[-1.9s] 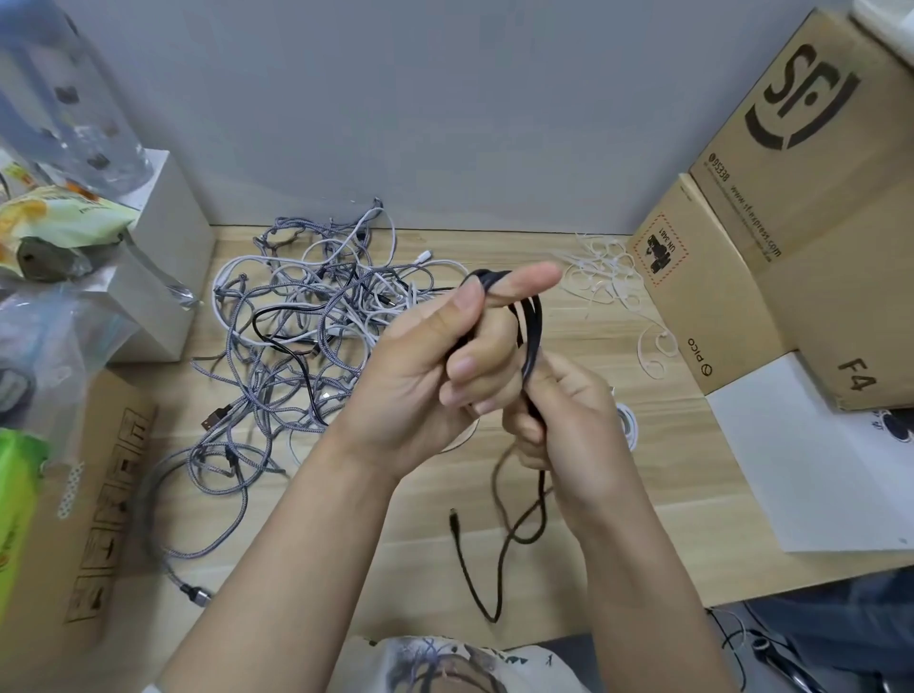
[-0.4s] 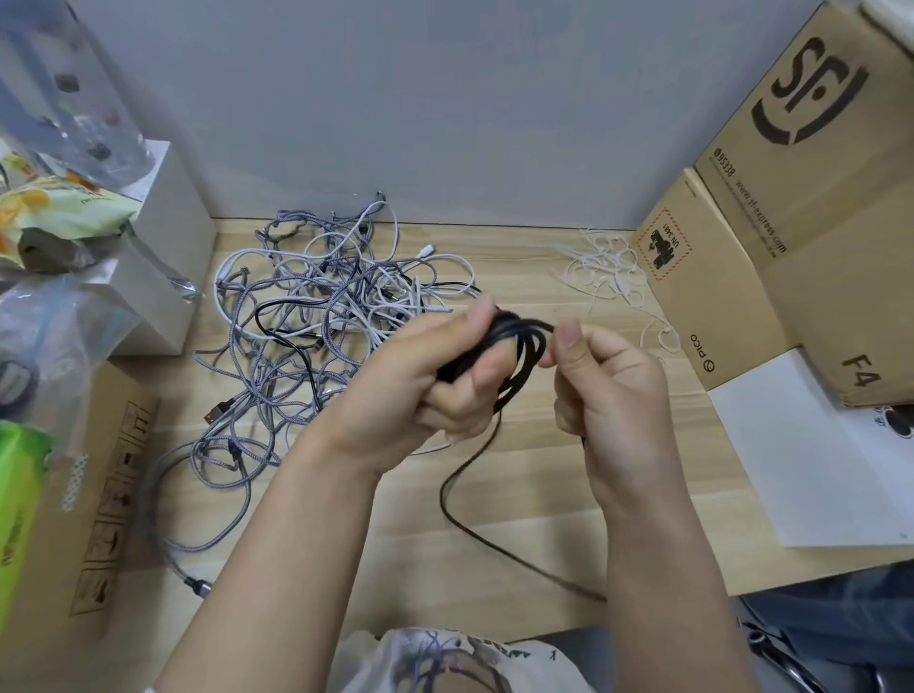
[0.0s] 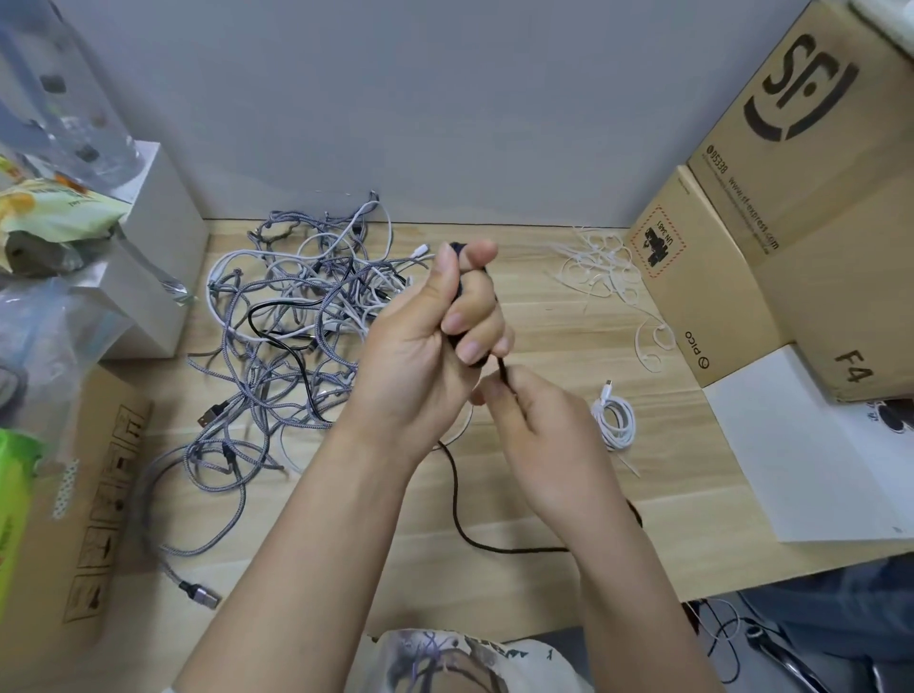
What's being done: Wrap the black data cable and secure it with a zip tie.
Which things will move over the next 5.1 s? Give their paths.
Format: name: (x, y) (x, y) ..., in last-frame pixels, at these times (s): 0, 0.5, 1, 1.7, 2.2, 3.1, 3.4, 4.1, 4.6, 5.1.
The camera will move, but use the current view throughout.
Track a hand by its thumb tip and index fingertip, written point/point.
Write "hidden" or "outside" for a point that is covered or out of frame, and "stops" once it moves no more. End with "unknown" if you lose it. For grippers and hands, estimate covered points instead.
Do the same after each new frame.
black data cable: (478, 336) (470, 318) (513, 396) (457, 350) (501, 395) (429, 331) (432, 323) (485, 407) (450, 339) (466, 348)
left hand: (454, 245)/(503, 255) (504, 305)/(511, 320) (517, 351)/(506, 418) (466, 284)/(495, 290) (504, 341)/(496, 417) (378, 253)/(418, 269) (458, 303)/(454, 325) (515, 370)/(494, 422) (443, 286)/(473, 286) (454, 287)/(504, 319)
right hand: (483, 373)/(471, 407) (478, 400)/(480, 405) (534, 357)/(553, 363) (457, 408)/(468, 440) (504, 392)/(517, 397) (484, 401)/(486, 440) (483, 419)/(496, 437) (546, 367)/(558, 378) (496, 376)/(503, 368) (465, 389)/(482, 383)

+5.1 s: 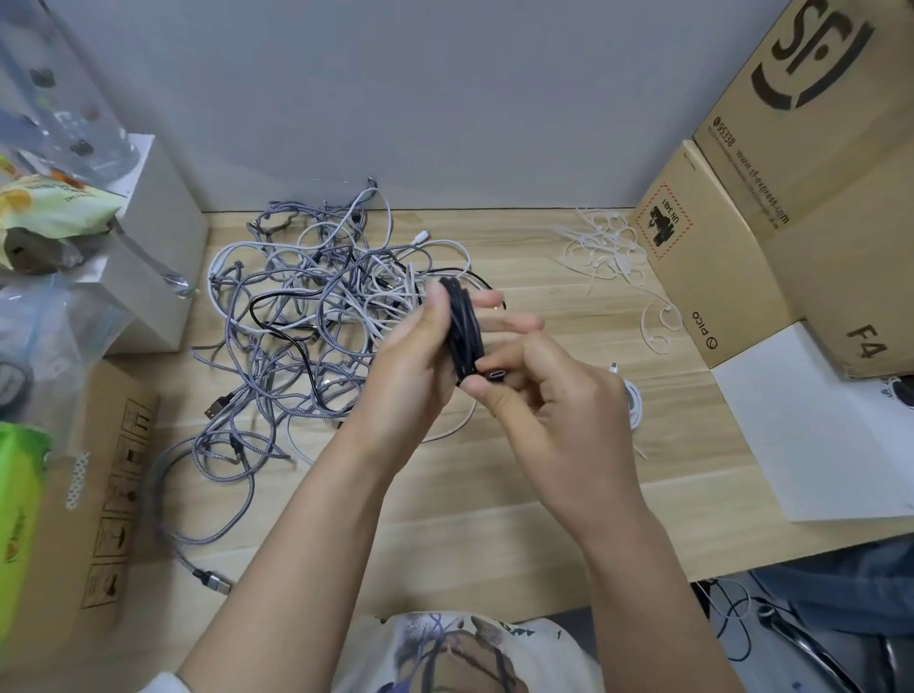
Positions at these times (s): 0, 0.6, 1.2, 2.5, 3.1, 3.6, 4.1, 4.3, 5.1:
black data cable: (463, 332) (447, 349) (431, 379) (577, 303) (529, 317) (445, 340) (470, 335) (473, 332) (476, 316)
white zip tie: (651, 323) (651, 323) (651, 323) (665, 295) (612, 261) (438, 333) (548, 458) (551, 463) (534, 486)
left hand: (448, 270)/(501, 301) (449, 293)/(482, 293) (448, 303)/(484, 347) (582, 281)/(583, 305) (533, 296)/(540, 321) (479, 350)/(462, 390) (499, 362)/(481, 392) (504, 363)/(491, 393) (512, 341)/(503, 360)
right hand: (462, 373)/(479, 366) (469, 355)/(475, 365) (412, 329)/(430, 297) (648, 321)/(647, 313) (601, 298)/(604, 296) (473, 352)/(476, 400) (471, 411)/(476, 380) (485, 396)/(484, 380) (513, 363)/(532, 397)

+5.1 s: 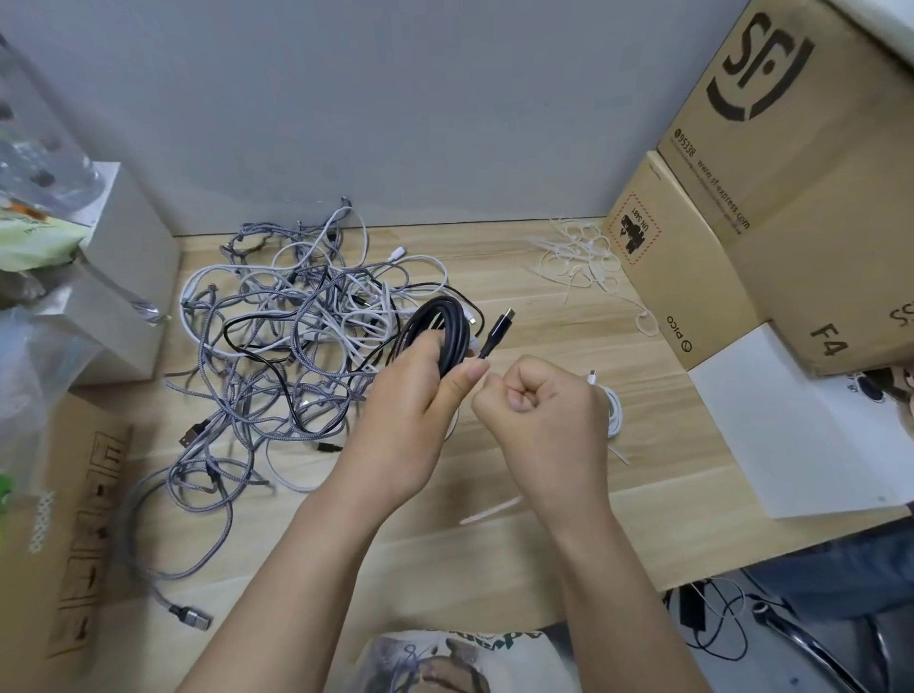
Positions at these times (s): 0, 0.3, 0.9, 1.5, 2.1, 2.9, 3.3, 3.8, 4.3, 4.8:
black data cable: (444, 334) (447, 333) (460, 320) (470, 320) (473, 321) (469, 337) (485, 366) (482, 359) (475, 346) (472, 359)
white zip tie: (503, 504) (517, 522) (523, 492) (557, 511) (566, 497) (544, 331) (568, 314) (559, 319) (489, 358) (471, 355)
left hand: (481, 358)/(472, 377) (482, 355)/(460, 381) (491, 334)/(497, 338) (507, 334)/(504, 342) (504, 329)/(491, 356) (496, 341)/(483, 375) (503, 349)/(486, 383) (506, 360)/(489, 404) (497, 354)/(479, 395) (503, 380)/(475, 402)
right hand: (483, 379)/(503, 412) (483, 393)/(528, 424) (501, 383)/(532, 394) (481, 362)/(483, 406) (480, 353)/(482, 394) (556, 334)/(554, 398) (589, 326)/(598, 395) (575, 333)/(590, 405) (510, 358)/(546, 418) (479, 359)/(501, 415)

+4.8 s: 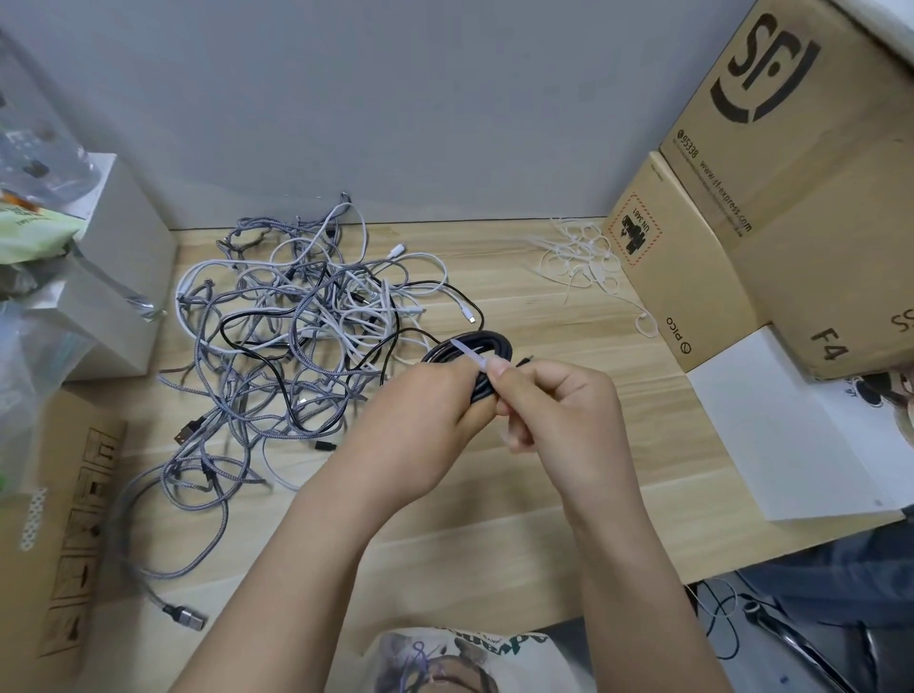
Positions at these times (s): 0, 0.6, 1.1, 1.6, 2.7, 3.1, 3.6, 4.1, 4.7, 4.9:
black data cable: (474, 360) (529, 413) (523, 416) (516, 437) (507, 378) (504, 392) (501, 408) (513, 422) (518, 402) (511, 387)
white zip tie: (476, 357) (522, 420) (534, 404) (571, 324) (579, 325) (533, 408) (522, 419) (527, 430) (529, 419) (526, 401)
left hand: (505, 382)/(477, 404) (541, 437)/(531, 454) (541, 421)/(524, 452) (547, 458)/(517, 454) (528, 368)/(521, 413) (506, 346)/(502, 413) (501, 351)/(511, 426) (497, 434)/(515, 456) (548, 450)/(515, 454) (544, 432)/(532, 435)
right hand: (482, 360)/(504, 417) (535, 338)/(528, 358) (604, 303)/(575, 323) (564, 326)/(549, 361) (573, 348)/(562, 385) (592, 349)/(600, 405) (531, 395)/(587, 428) (537, 416)/(583, 445) (532, 424)/(574, 453) (529, 385)/(553, 426)

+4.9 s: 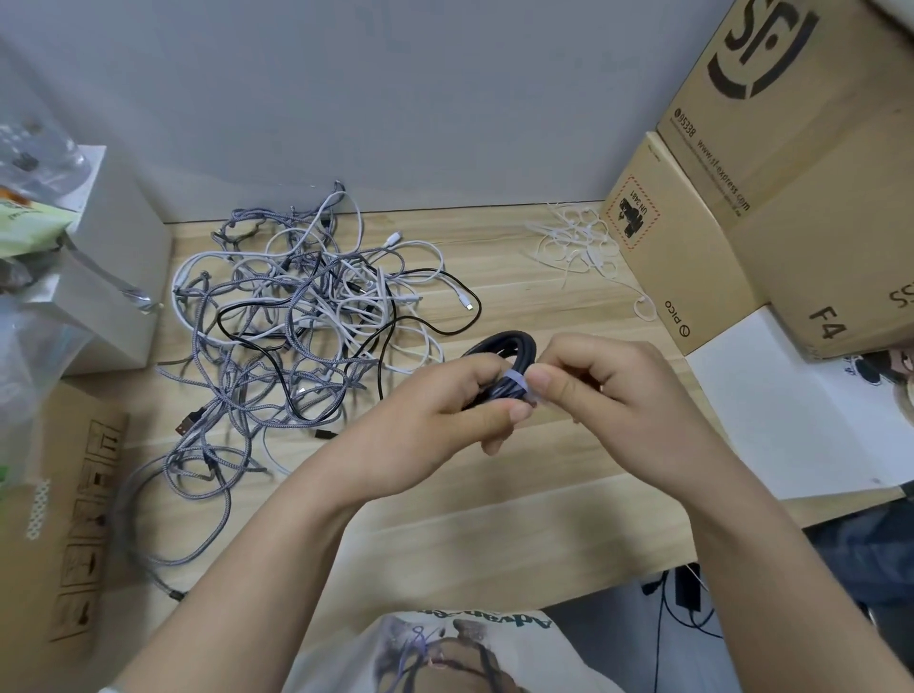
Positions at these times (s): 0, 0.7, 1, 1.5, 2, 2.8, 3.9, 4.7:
black data cable: (503, 369) (509, 381) (507, 383) (500, 389) (502, 371) (463, 394) (544, 421) (594, 403)
white zip tie: (517, 381) (523, 399) (518, 396) (524, 404) (512, 392) hidden (552, 406) (581, 402)
left hand: (535, 413)/(524, 416) (500, 402)/(525, 424) (502, 396)/(529, 421) (497, 403)/(524, 421) (507, 404)/(512, 424) (522, 443)/(488, 452) (540, 416)/(533, 410) (577, 386)/(561, 373)
right hand: (520, 366)/(544, 406) (543, 376)/(562, 409) (530, 382)/(560, 411) (563, 379)/(573, 409) (521, 393)/(533, 410) (489, 393)/(495, 404) (546, 425)/(554, 411) (578, 411)/(617, 393)

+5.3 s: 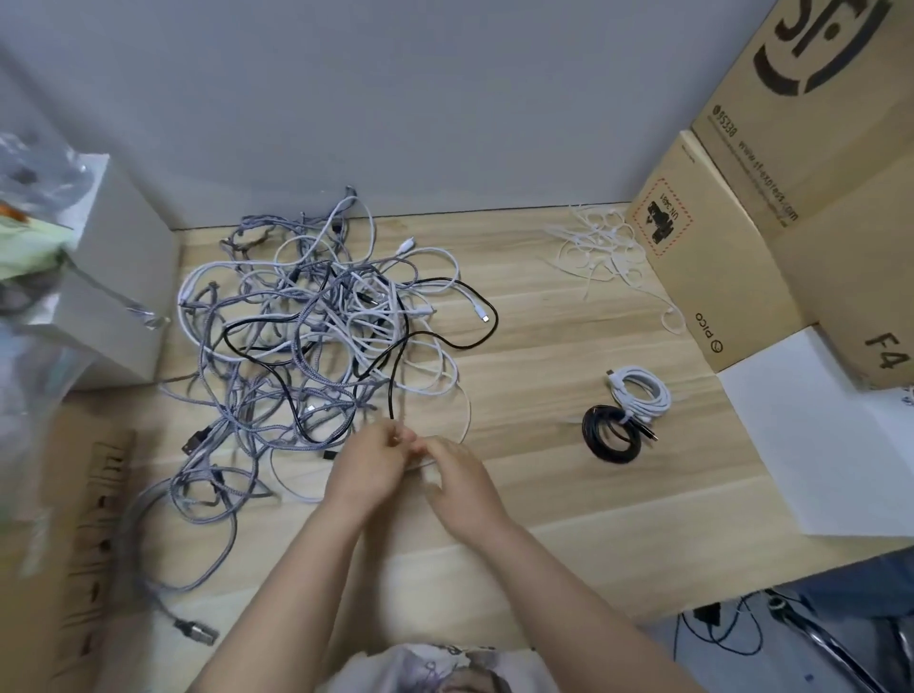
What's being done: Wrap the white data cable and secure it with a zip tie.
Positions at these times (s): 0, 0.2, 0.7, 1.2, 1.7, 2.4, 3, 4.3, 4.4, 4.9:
white data cable: (423, 462) (428, 488) (486, 390) (507, 440) (485, 397) (455, 397) (447, 374) (479, 452) (490, 480) (485, 536)
left hand: (417, 445)/(416, 449) (415, 498)/(421, 478) (399, 428)/(395, 414) (429, 358)/(452, 348) (456, 340)/(464, 345) (376, 314)/(374, 322) (478, 350)/(475, 348) (420, 423)/(449, 411) (438, 430)/(460, 416) (465, 418)/(461, 416)
right hand: (428, 487)/(405, 454) (439, 483)/(438, 472) (557, 382)/(548, 385) (568, 382)/(566, 389) (471, 411)/(484, 369) (493, 392)/(559, 469) (457, 378)/(471, 394) (582, 381)/(602, 446) (572, 397)/(588, 455) (528, 463)/(518, 419)

